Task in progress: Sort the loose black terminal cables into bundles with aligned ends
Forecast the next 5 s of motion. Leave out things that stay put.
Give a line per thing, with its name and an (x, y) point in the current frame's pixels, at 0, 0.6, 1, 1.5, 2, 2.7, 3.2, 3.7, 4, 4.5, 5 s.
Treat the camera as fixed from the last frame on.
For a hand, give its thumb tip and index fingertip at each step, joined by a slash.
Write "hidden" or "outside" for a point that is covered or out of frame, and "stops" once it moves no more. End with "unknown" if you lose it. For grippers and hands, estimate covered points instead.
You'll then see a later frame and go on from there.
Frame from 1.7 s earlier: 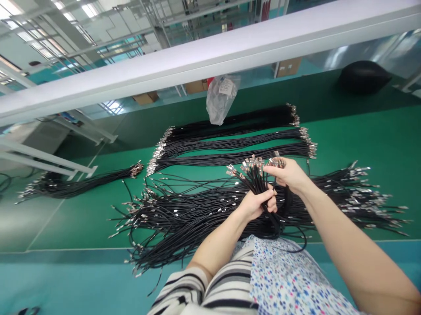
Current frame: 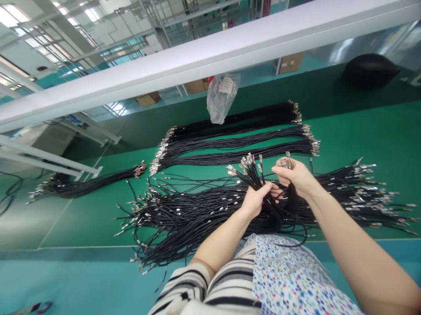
left hand: (269, 182)/(275, 187) (274, 188)/(283, 193) (278, 189)/(287, 194) (279, 188)/(284, 192) (278, 185)/(280, 185) (264, 179)/(273, 189) (268, 180)/(271, 184) (269, 178)/(272, 187) (262, 176)/(269, 180) (269, 179)/(277, 190) (269, 178)/(277, 185)
right hand: (273, 167)/(280, 167) (263, 166)/(270, 168) (266, 165)/(273, 166) (269, 163)/(270, 161) (267, 161)/(267, 158) (262, 164)/(269, 165) (263, 162)/(264, 160) (257, 174)/(264, 173) (268, 163)/(273, 164) (261, 166)/(266, 165) (266, 161)/(271, 162)

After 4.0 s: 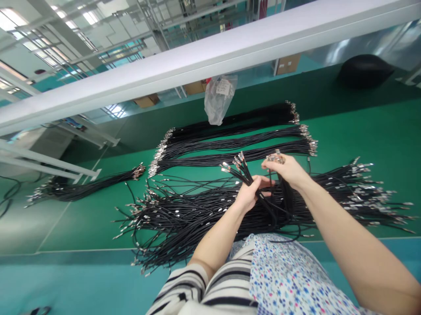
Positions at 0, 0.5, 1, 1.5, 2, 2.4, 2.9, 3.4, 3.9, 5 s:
left hand: (260, 176)/(267, 180) (267, 179)/(275, 190) (267, 178)/(275, 184) (272, 182)/(277, 189) (264, 179)/(269, 191) (266, 178)/(262, 195) (262, 175)/(275, 188) (271, 179)/(272, 196) (285, 193)/(282, 214) (275, 184)/(286, 204)
right hand: (265, 163)/(271, 164) (259, 166)/(264, 165) (264, 161)/(269, 162) (265, 163)/(269, 162) (260, 158)/(265, 158) (259, 161)/(265, 156) (264, 161)/(270, 157) (262, 168)/(268, 159) (265, 166)/(266, 161) (270, 163)/(271, 157)

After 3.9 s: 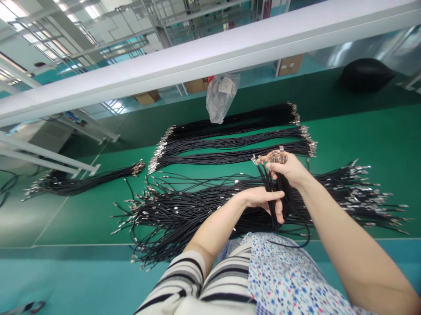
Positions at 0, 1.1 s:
left hand: (284, 192)/(281, 212) (274, 183)/(285, 203)

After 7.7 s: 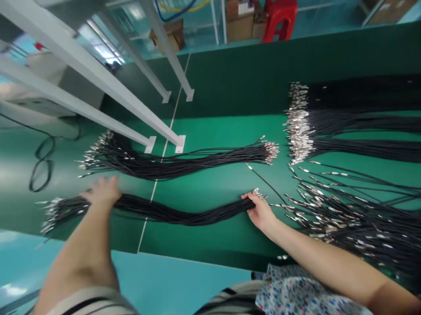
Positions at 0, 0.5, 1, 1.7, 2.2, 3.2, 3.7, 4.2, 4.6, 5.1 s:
left hand: (120, 187)/(120, 179) (238, 216)/(231, 208) (405, 307)/(394, 283) outside outside unknown
right hand: (248, 194)/(252, 194) (286, 230)/(284, 216) outside outside outside outside unknown

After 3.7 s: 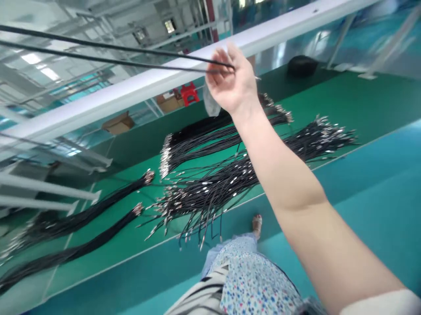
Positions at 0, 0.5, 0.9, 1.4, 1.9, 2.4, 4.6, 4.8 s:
pair of black terminal cables: (112, 54) (246, 143) (288, 148) hidden hidden hidden hidden hidden
small bunch of black terminal cables: hidden hidden hidden (303, 155) (313, 155) (299, 126) (278, 143) (285, 148)
right hand: (234, 46)/(215, 47) (296, 108)/(294, 110) (326, 126)/(327, 127) (344, 130)/(342, 133) (339, 133)/(337, 136) (301, 125)/(300, 132) (314, 163)/(314, 166) (322, 151)/(322, 155)

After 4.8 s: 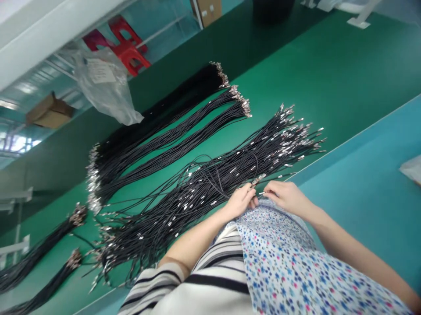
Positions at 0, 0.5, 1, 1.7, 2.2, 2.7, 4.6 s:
small bunch of black terminal cables: (220, 188) (180, 189) (93, 192) (209, 164) (183, 153) (219, 152) (163, 159)
right hand: (264, 194)/(266, 197) (251, 159)/(253, 160) (254, 138)/(247, 133) (236, 194)/(230, 187) (241, 183)/(238, 186) (268, 121)/(270, 128) (256, 132)/(259, 135)

